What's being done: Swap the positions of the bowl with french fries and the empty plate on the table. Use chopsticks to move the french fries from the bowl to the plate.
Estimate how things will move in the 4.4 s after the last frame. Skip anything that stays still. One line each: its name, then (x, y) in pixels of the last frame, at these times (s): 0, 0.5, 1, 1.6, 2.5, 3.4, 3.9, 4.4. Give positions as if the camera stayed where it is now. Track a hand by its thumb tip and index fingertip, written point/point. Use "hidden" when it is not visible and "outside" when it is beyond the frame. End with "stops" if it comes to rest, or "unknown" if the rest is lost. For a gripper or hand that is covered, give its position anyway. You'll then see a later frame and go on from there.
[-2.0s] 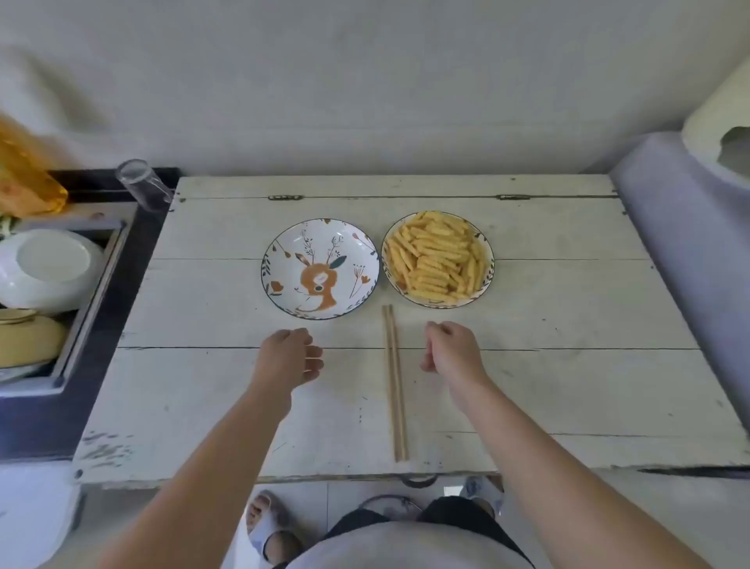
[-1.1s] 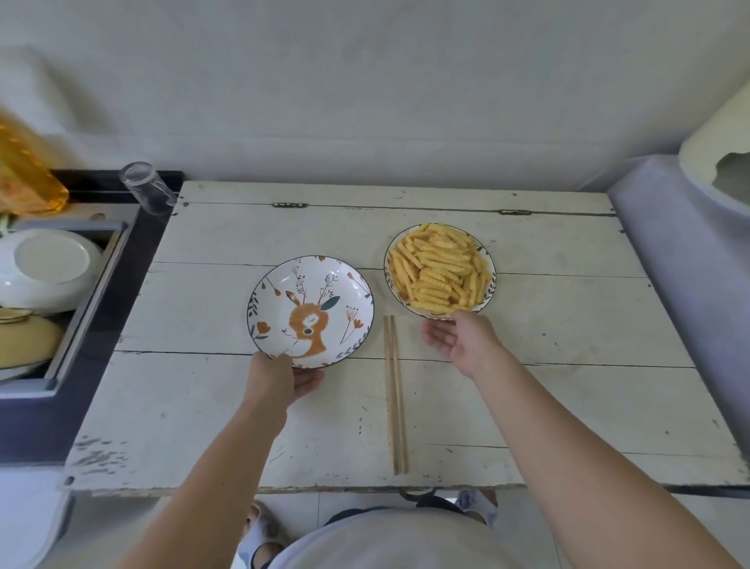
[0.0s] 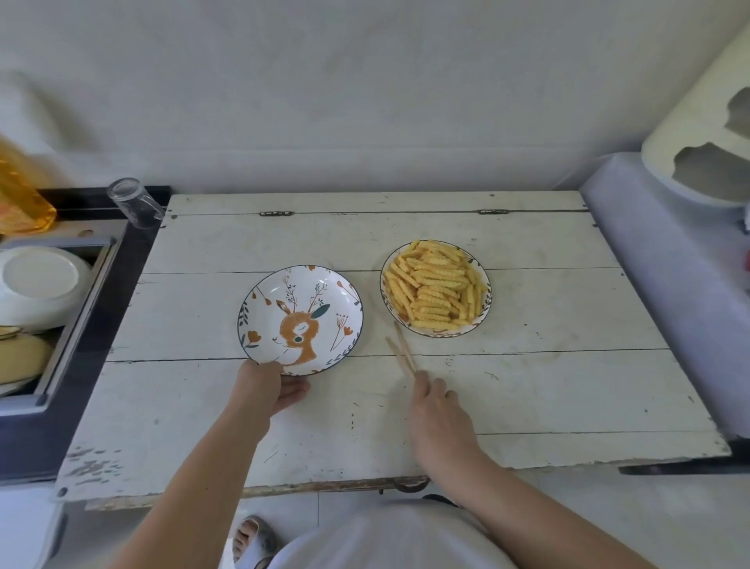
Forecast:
white plate with deer pattern: (300, 320) (309, 341) (356, 371) (395, 375) stops
bowl of french fries: (436, 289) (435, 289) (404, 260) stops
pair of wooden chopsticks: (420, 382) (498, 325) (462, 306) (460, 244) (501, 283) (495, 288) (480, 286) (497, 288)
left hand: (275, 374)/(292, 365) (281, 397)/(298, 391) (315, 405)/(329, 412) (308, 296)/(315, 314) (323, 286)/(336, 296) (326, 290)/(342, 301) stops
right hand: (428, 424)/(426, 370) (483, 329)/(473, 323) (447, 317)/(439, 293) (453, 240)/(433, 229) (493, 260)/(468, 275) (473, 268)/(460, 282) (457, 273)/(450, 279) (488, 266)/(470, 289)

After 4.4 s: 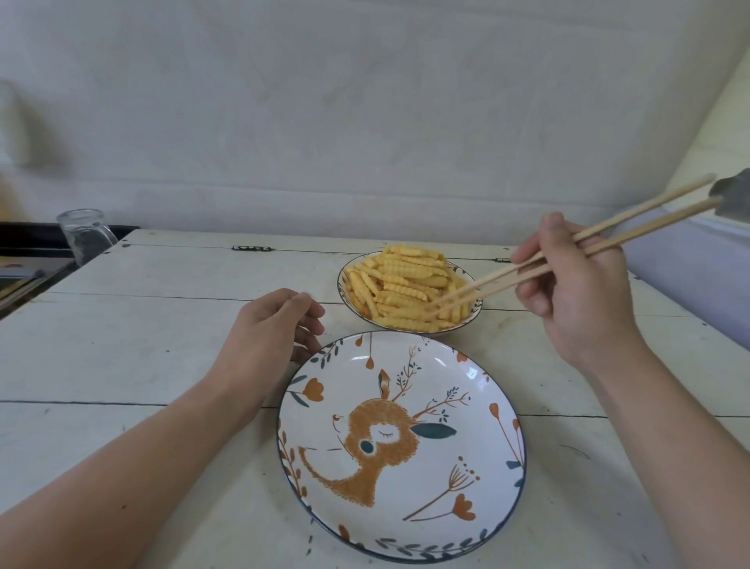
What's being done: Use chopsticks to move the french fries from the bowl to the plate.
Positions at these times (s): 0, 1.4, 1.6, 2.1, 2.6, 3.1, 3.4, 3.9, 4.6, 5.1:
pair of wooden chopsticks: (568, 250) (520, 268) (521, 267) (537, 267) (535, 270) (530, 270) (553, 256) (577, 251) (575, 248) (529, 274)
crinkle-cut french fry: (412, 313) (406, 371) stops
crinkle-cut french fry: hidden hidden hidden (410, 349) (403, 379) stops
crinkle-cut french fry: hidden hidden hidden hidden hidden hidden (398, 319) (401, 363) stops
crinkle-cut french fry: hidden hidden hidden hidden hidden hidden hidden hidden (411, 305) (403, 391)
right hand: (549, 211)/(522, 258) (496, 239)/(468, 265) (503, 237)/(470, 265) (523, 226)/(495, 281) (509, 236)/(492, 281) (504, 239)/(473, 271) (547, 213)/(494, 268) (544, 225)/(519, 261) (566, 203)/(518, 257) (477, 255)/(486, 297)

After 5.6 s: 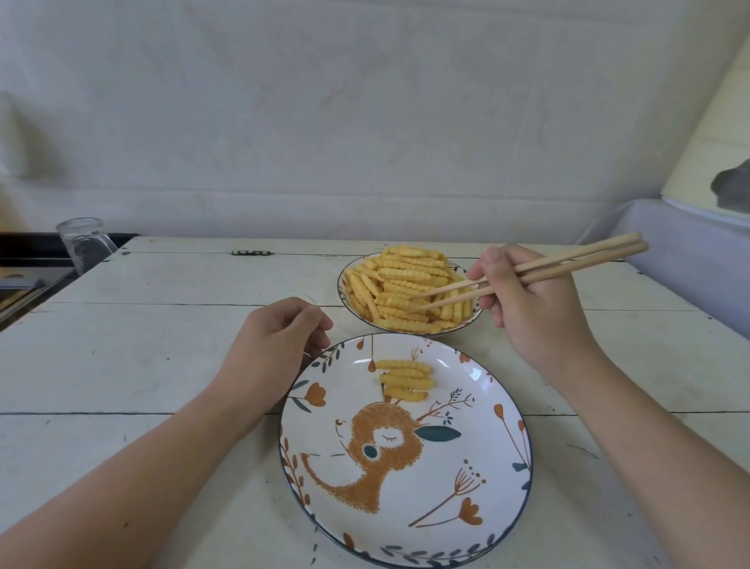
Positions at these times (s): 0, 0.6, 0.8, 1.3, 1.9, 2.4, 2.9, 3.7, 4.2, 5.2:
pair of wooden chopsticks: (527, 273) (556, 257) (555, 256) (531, 271) (554, 255) (563, 254) (531, 269) (530, 269) (533, 272) (516, 287)
crinkle-cut french fry: hidden hidden hidden (408, 325) (412, 332) (402, 358) stops
crinkle-cut french fry: hidden hidden hidden hidden hidden hidden (402, 312) (402, 403) stops
right hand: (491, 247)/(471, 277) (528, 226)/(496, 265) (526, 226)/(497, 267) (491, 247)/(474, 287) (545, 209)/(499, 269) (526, 224)/(501, 263) (511, 235)/(480, 280) (467, 250)/(490, 302) (490, 248)/(476, 278) (491, 235)/(482, 314)

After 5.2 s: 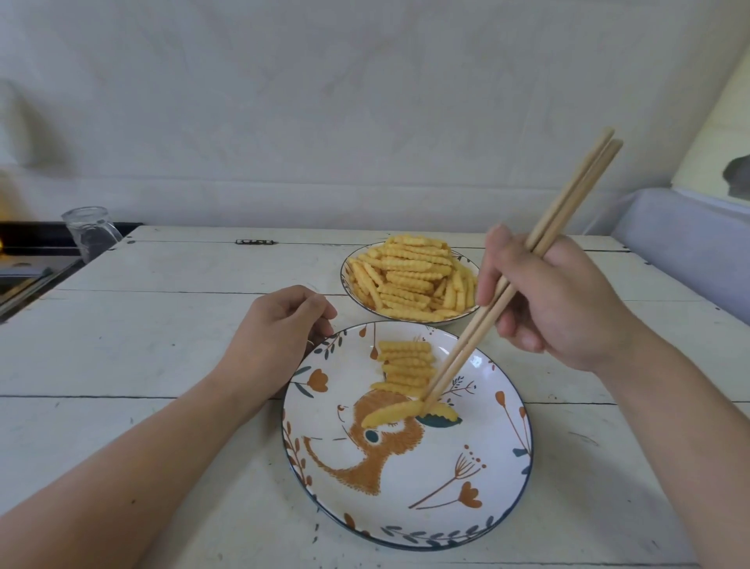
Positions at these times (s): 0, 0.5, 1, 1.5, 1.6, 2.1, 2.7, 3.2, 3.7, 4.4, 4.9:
pair of wooden chopsticks: (519, 272) (600, 222) (526, 255) (572, 235) (567, 235) (549, 245) (511, 280) (513, 283) (598, 224) (602, 223) (496, 272)
long crinkle-cut french fry: (410, 411) (408, 392) stops
long crinkle-cut french fry: hidden hidden (440, 296) (438, 297) (443, 306) (433, 313) (410, 415) (408, 402) stops
short french fry: hidden hidden hidden hidden hidden hidden hidden hidden hidden (475, 291) (364, 350)
right hand: (495, 219)/(484, 300) (551, 193)/(537, 241) (490, 228)/(491, 276) (555, 211)/(532, 246) (546, 213)/(527, 250) (523, 228)/(502, 265) (464, 264)/(479, 310) (474, 264)/(486, 310) (571, 190)/(545, 244) (580, 200)/(542, 246) (475, 238)/(448, 294)

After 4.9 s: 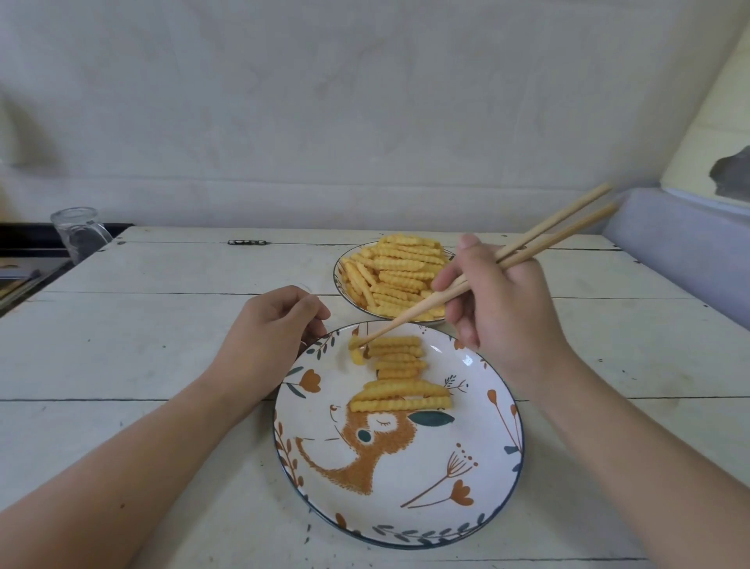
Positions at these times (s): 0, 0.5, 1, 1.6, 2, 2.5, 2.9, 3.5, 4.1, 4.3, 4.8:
pair of wooden chopsticks: (486, 271) (571, 230) (547, 244) (571, 232) (509, 284) (564, 235) (541, 246) (559, 243) (507, 293) (501, 293) (574, 229)
short french fry: (356, 350) (360, 372) stops
crinkle-cut french fry: hidden hidden (454, 295) (420, 324) (404, 418) stops
crinkle-cut french fry: hidden hidden hidden hidden hidden hidden (449, 292) (423, 345) (419, 432) (410, 422) (410, 422)
right hand: (466, 237)/(440, 293) (543, 199)/(513, 247) (517, 214)/(500, 261) (546, 198)/(531, 248) (465, 266)/(482, 308) (540, 206)/(515, 249) (518, 220)/(496, 261) (547, 190)/(535, 246) (468, 263)/(488, 314) (474, 255)/(481, 310) (543, 201)/(524, 248)

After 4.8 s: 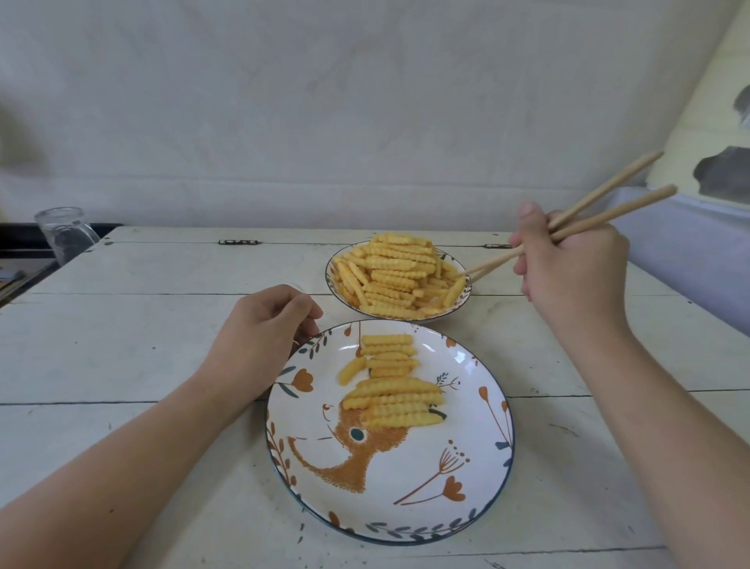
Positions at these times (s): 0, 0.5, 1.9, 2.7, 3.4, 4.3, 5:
pair of wooden chopsticks: (562, 228) (551, 232) (555, 235) (491, 267) (535, 251) (490, 264) (511, 260)
crinkle-cut french fry: (454, 292) (460, 280) (335, 376) stops
crinkle-cut french fry: hidden hidden (393, 279) (392, 281) (454, 373) (444, 383) (444, 383)
crinkle-cut french fry: hidden hidden hidden hidden (389, 281) (387, 280) (388, 352)
right hand: (532, 200)/(514, 246) (531, 214)/(504, 253) (515, 205)/(494, 239) (459, 242)/(439, 269) (514, 216)/(504, 276) (458, 239)/(439, 267) (485, 218)/(463, 283)

